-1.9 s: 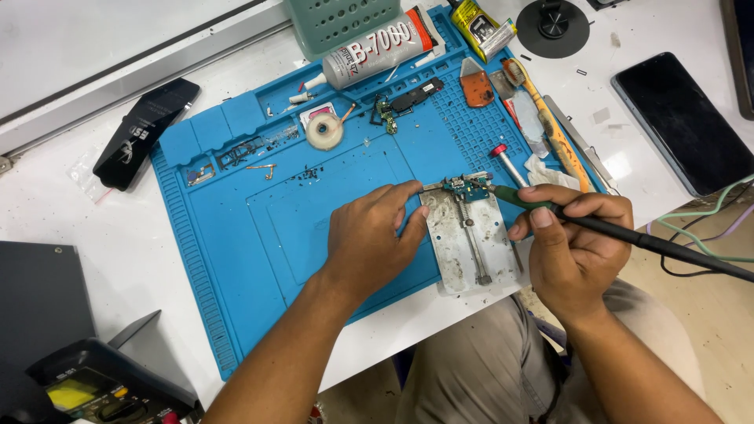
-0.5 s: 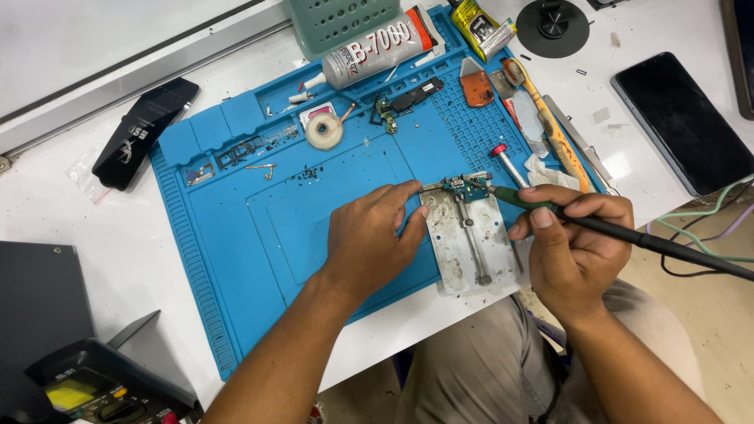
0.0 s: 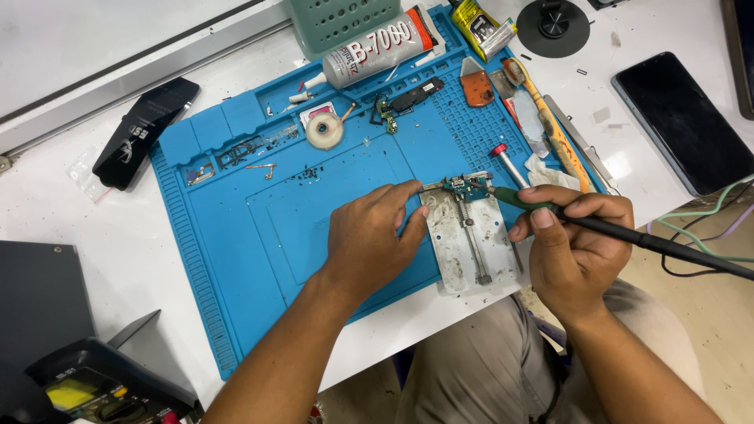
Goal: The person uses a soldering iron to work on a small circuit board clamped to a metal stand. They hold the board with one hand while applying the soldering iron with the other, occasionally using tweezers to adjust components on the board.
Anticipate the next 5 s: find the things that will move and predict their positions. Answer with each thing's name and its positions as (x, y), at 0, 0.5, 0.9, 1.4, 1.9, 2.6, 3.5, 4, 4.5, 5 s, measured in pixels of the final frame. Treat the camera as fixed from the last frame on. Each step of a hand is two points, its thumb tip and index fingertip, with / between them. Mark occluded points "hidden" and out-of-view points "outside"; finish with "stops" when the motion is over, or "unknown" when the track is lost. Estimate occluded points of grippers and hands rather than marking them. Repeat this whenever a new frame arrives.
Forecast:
black soldering iron with green grip: (619, 233) (619, 232) (619, 232) (619, 232) (619, 231) (618, 233) (617, 231) (618, 234) (615, 248) (612, 253)

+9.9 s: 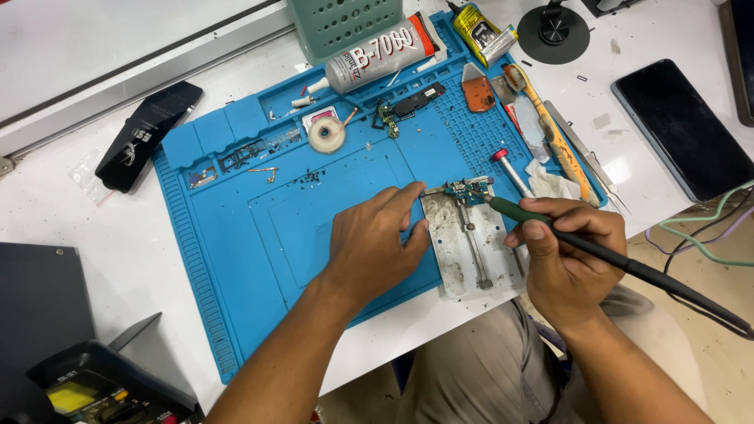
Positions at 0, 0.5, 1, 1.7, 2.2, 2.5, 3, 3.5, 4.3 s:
black soldering iron with green grip: (613, 258) (614, 257) (614, 256) (613, 252) (614, 254) (613, 254) (615, 254) (621, 256) (599, 273)
left hand: (420, 223)/(424, 186) (423, 239)/(424, 189) (428, 239)/(423, 198) (430, 240)/(423, 199) (430, 240)/(423, 199) (430, 241)/(423, 199) (429, 239)/(427, 198) (432, 241)/(428, 197) (441, 243)/(425, 208)
right hand: (538, 225)/(565, 226) (537, 224)/(565, 226) (538, 223)/(567, 225) (536, 221)/(565, 225) (540, 222)/(565, 225) (536, 222)/(565, 226) (542, 222)/(568, 227) (549, 221)/(575, 226) (520, 237)/(548, 237)

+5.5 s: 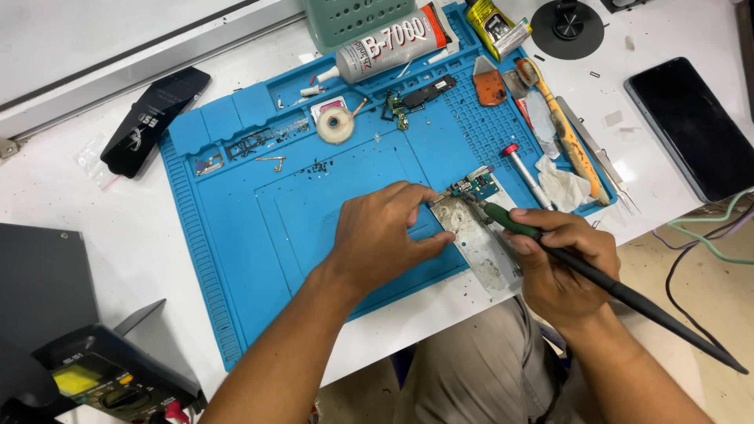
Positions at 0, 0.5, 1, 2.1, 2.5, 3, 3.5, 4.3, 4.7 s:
black soldering iron with green grip: (604, 281) (602, 281) (606, 279) (607, 280) (604, 280) (601, 279) (620, 264) (616, 275) (616, 278)
right hand: (524, 238)/(550, 241) (518, 236)/(545, 238) (524, 238)/(551, 238) (529, 239)/(556, 239) (524, 238)/(547, 237) (515, 231)/(545, 236) (546, 227)/(577, 229) (535, 235)/(563, 240) (533, 238)/(560, 243)

